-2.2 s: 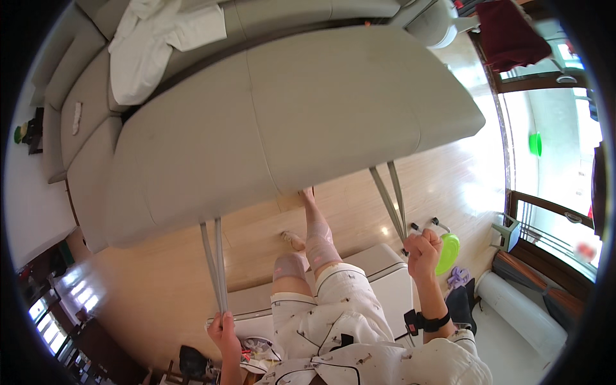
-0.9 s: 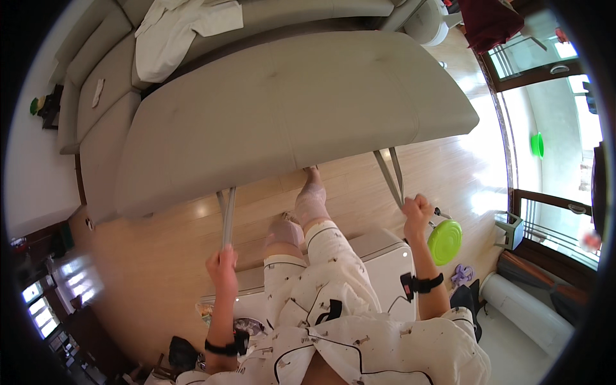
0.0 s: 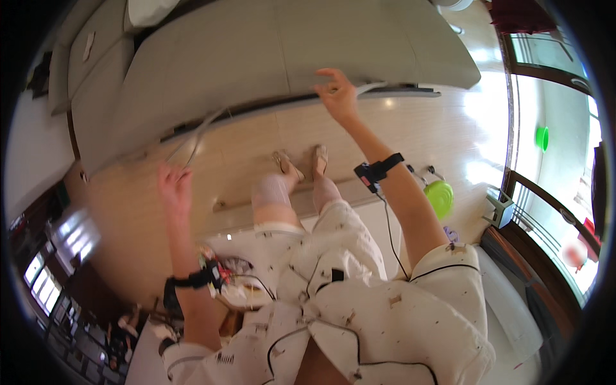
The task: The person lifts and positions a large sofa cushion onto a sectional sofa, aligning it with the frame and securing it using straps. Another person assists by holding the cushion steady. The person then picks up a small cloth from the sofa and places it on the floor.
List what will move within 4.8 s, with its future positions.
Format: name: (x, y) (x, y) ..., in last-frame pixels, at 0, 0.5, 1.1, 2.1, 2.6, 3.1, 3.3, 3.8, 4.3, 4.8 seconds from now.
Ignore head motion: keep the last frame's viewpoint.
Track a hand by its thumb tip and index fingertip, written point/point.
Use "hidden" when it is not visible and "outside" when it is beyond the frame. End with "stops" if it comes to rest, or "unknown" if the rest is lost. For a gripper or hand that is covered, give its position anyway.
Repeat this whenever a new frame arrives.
large grey pull-out sofa cushion with straps: (269, 50) (271, 40) (271, 40) (319, 17) (323, 16) (317, 22) (318, 30) (327, 26) (352, 21) (357, 15)
left hand: (165, 162)/(169, 178) (202, 201)/(204, 202) (203, 153)/(207, 152) (268, 85)/(264, 73) (276, 88)/(271, 80) (275, 84)/(272, 74) (280, 100)/(277, 90) (281, 95)/(278, 85) (350, 92)/(347, 80) (402, 81)/(398, 71)
right hand: (321, 89)/(326, 76) (364, 139)/(379, 124) (337, 114)/(342, 104) (360, 69)/(373, 86) (369, 72)/(376, 83) (369, 68)/(383, 84) (371, 84)/(385, 97) (376, 70)/(392, 88) (399, 93)/(404, 96) (426, 90)/(427, 92)

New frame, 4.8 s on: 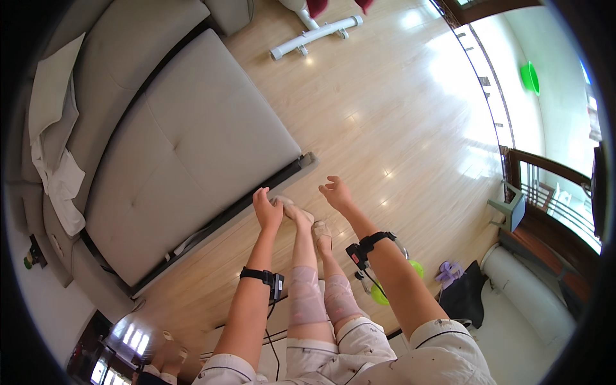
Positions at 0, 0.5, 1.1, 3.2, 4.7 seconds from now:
large grey pull-out sofa cushion with straps: (173, 166) (167, 156) (180, 153) (163, 207) (152, 248)
left hand: (279, 198)/(268, 187) (274, 201)/(264, 210) (277, 209)/(272, 213) (198, 244)/(189, 240) (219, 359)/(226, 353)
right hand: (321, 186)/(330, 177) (284, 129)/(295, 135) (288, 132)/(289, 148) (273, 201)/(283, 191) (218, 315)/(226, 324)

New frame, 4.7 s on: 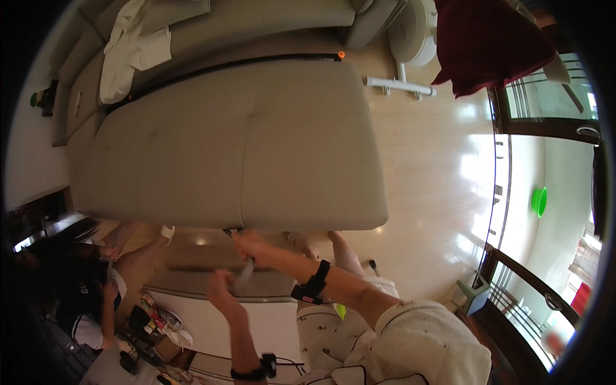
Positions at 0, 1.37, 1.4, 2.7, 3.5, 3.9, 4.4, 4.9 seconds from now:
large grey pull-out sofa cushion with straps: (226, 144) (237, 179) (238, 178) (237, 159) (229, 170) (232, 168) (237, 174) (235, 183)
left hand: (220, 270)/(226, 270) (236, 243)/(241, 246) (236, 242)/(241, 245) (234, 255)/(237, 261) (232, 260)/(234, 265) (232, 260)/(234, 265) (239, 267)/(241, 272) (244, 265)/(247, 271)
right hand: (234, 235)/(237, 246) (345, 222)/(336, 216) (345, 220)/(337, 215) (366, 209)/(371, 213) (379, 224)/(369, 222) (385, 224)/(367, 221) (381, 229)/(368, 226) (379, 229)/(366, 227)

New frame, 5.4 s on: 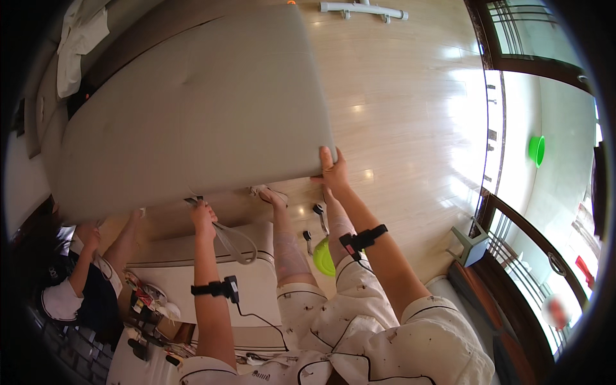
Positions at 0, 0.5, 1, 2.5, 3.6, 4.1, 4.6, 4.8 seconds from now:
large grey pull-out sofa cushion with straps: (183, 116) (171, 132) (181, 115) (199, 120) (211, 79) (204, 48) stops
left hand: (204, 200)/(206, 205) (223, 201)/(227, 203) (238, 197)/(241, 196) (268, 191)/(264, 191) (274, 161)/(273, 166) (267, 131)/(266, 141) (262, 124)/(263, 132) (263, 125)/(264, 133)
right hand: (321, 147)/(327, 147) (317, 165)/(324, 160) (303, 160)/(329, 147) (318, 140)/(321, 130) (287, 66)/(291, 29) (279, 33)/(283, 0) stops

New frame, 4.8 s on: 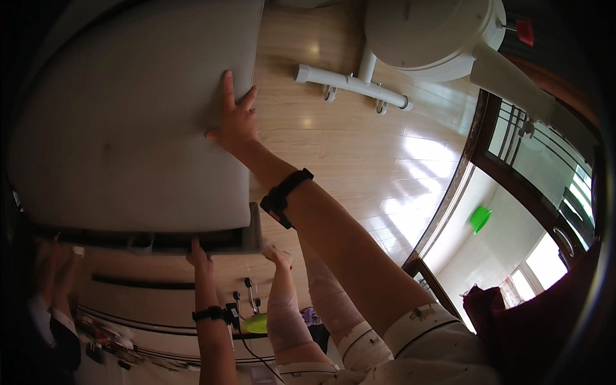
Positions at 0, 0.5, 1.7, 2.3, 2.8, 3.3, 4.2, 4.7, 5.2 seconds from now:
large grey pull-out sofa cushion with straps: (114, 135) (110, 140) (131, 125) (124, 117) (123, 103) (133, 108) (145, 118) stops
left hand: (194, 236)/(196, 240) (201, 231)/(199, 239) (225, 245)/(220, 243) (215, 258)/(216, 252) (219, 242)/(219, 240) (211, 231)/(184, 243) (213, 182)/(163, 187) (231, 216)/(175, 217) (218, 199)/(166, 197)
right hand: (212, 138)/(233, 74) (216, 132)/(238, 65) (246, 106)/(229, 115) (234, 117)/(220, 125) (237, 108)/(223, 116) (241, 89)/(230, 100) (237, 73)/(214, 85) (246, 106)/(227, 114) (234, 80)/(213, 89)

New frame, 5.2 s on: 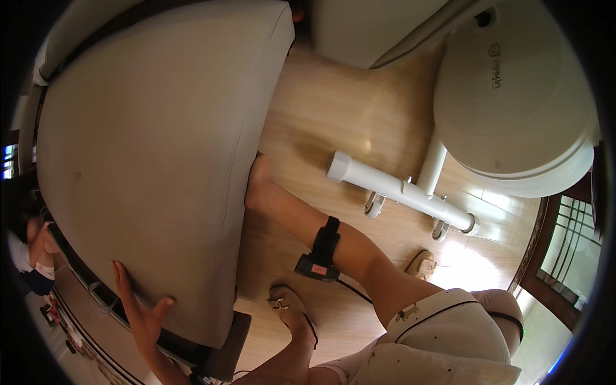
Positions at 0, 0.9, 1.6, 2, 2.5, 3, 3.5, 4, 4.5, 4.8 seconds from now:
large grey pull-out sofa cushion with straps: (116, 164) (122, 184) (125, 183) (124, 186) (127, 178) (120, 180) (117, 184) (118, 183) (117, 179) (117, 171)
left hand: (173, 302)/(118, 264) (150, 322)/(139, 320) (151, 324)/(140, 320) (153, 328)/(142, 324) (153, 323)/(142, 318) (161, 321)/(140, 321) (160, 331)/(140, 328) (160, 336)/(143, 331) (159, 330)/(140, 326) (157, 323)/(137, 322)
right hand: (247, 154)/(221, 158) (253, 155)/(230, 162) (255, 158)/(227, 165) (252, 161)/(224, 164) (256, 148)/(233, 157) (261, 163)/(235, 164) (250, 203)/(233, 203) (248, 206)/(228, 207) (252, 190)/(231, 192) (251, 176)/(229, 178)

